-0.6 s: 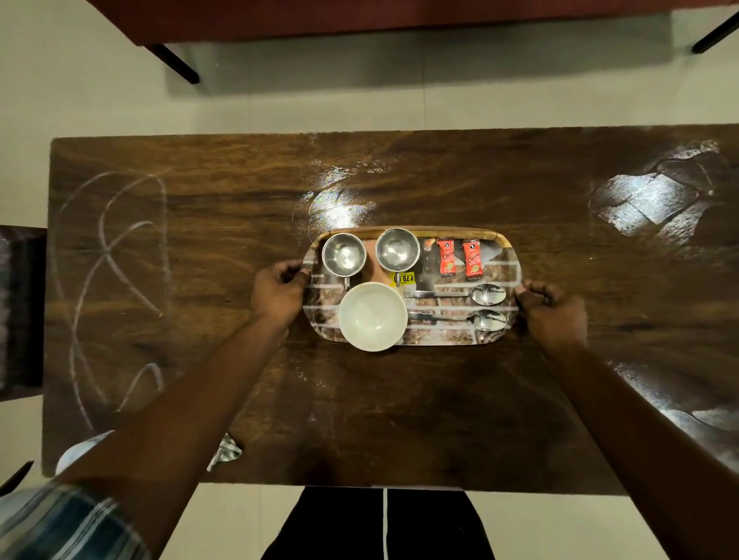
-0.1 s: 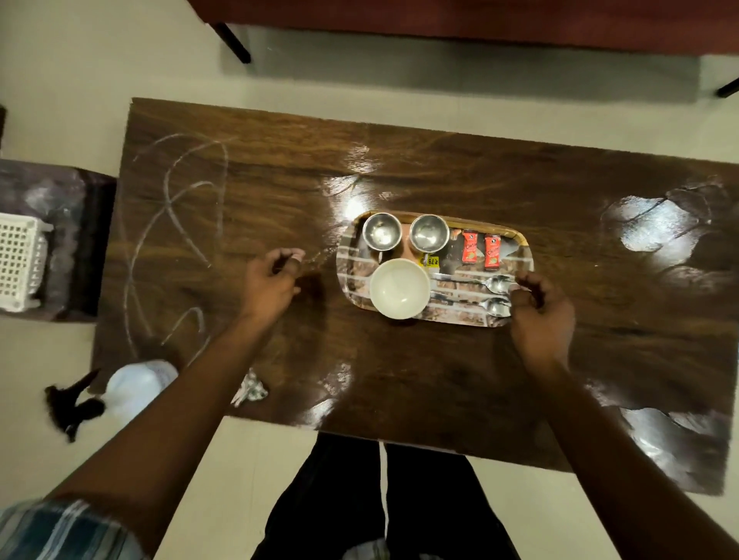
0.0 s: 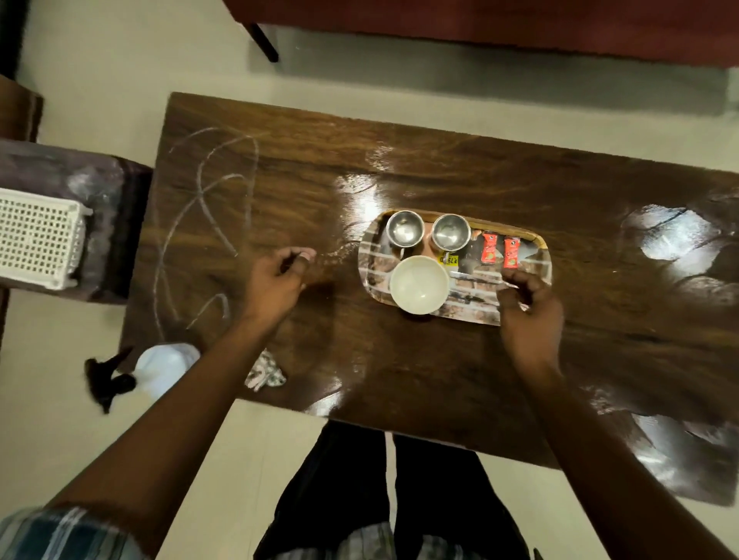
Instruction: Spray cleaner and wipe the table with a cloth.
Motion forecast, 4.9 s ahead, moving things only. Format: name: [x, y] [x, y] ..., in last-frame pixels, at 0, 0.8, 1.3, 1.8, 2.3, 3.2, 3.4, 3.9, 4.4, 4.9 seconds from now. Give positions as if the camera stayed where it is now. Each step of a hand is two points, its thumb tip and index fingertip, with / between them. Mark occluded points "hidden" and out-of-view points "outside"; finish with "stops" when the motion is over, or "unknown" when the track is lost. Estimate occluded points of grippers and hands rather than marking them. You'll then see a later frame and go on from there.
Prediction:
white spray bottle with black trigger: [152, 369] [152, 369] [155, 369] [147, 331] [178, 245] [168, 252] [157, 252] [142, 269] [138, 301] [145, 331]
checkered cloth: [266, 371] [266, 371] [256, 357] [265, 317] [302, 179] [245, 107] [177, 193] [184, 135] [218, 237] [237, 313]
left hand: [305, 255]/[314, 254] [61, 336]/[80, 305] [151, 370]/[142, 328] [144, 286]/[146, 291] [172, 186]/[172, 202] [156, 190]/[161, 203] [143, 191]/[149, 202] [130, 207]/[126, 216] [137, 240]/[134, 250] [155, 280]/[146, 285]
right hand: [504, 291]/[503, 274] [168, 329]/[172, 302] [229, 384]/[223, 342] [243, 336]/[228, 302] [278, 200]/[276, 171] [224, 127]/[227, 103] [177, 204]/[174, 199] [182, 140]/[166, 122] [204, 240]/[183, 227] [213, 308]/[189, 292]

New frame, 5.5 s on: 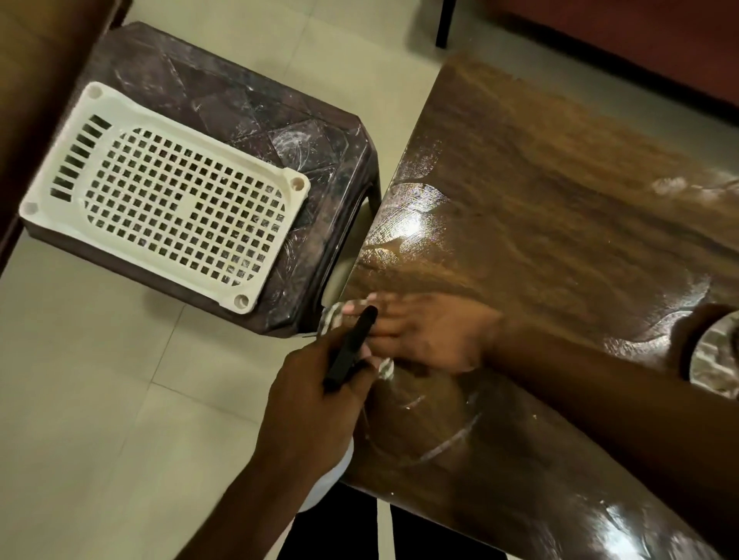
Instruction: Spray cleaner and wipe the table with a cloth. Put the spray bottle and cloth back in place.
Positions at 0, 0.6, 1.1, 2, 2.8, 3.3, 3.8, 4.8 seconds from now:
white spray bottle with black trigger: [331, 436] [296, 525] outside outside hidden hidden hidden outside
checkered cloth: [352, 335] [373, 448] [370, 493] [285, 460] hidden hidden outside [214, 208]
left hand: [370, 354]/[374, 347] [357, 441]/[360, 432] [389, 556]/[397, 548] outside unknown
right hand: [396, 339]/[355, 315] [412, 471]/[374, 432] [377, 534]/[354, 486] [296, 494]/[271, 458] unknown

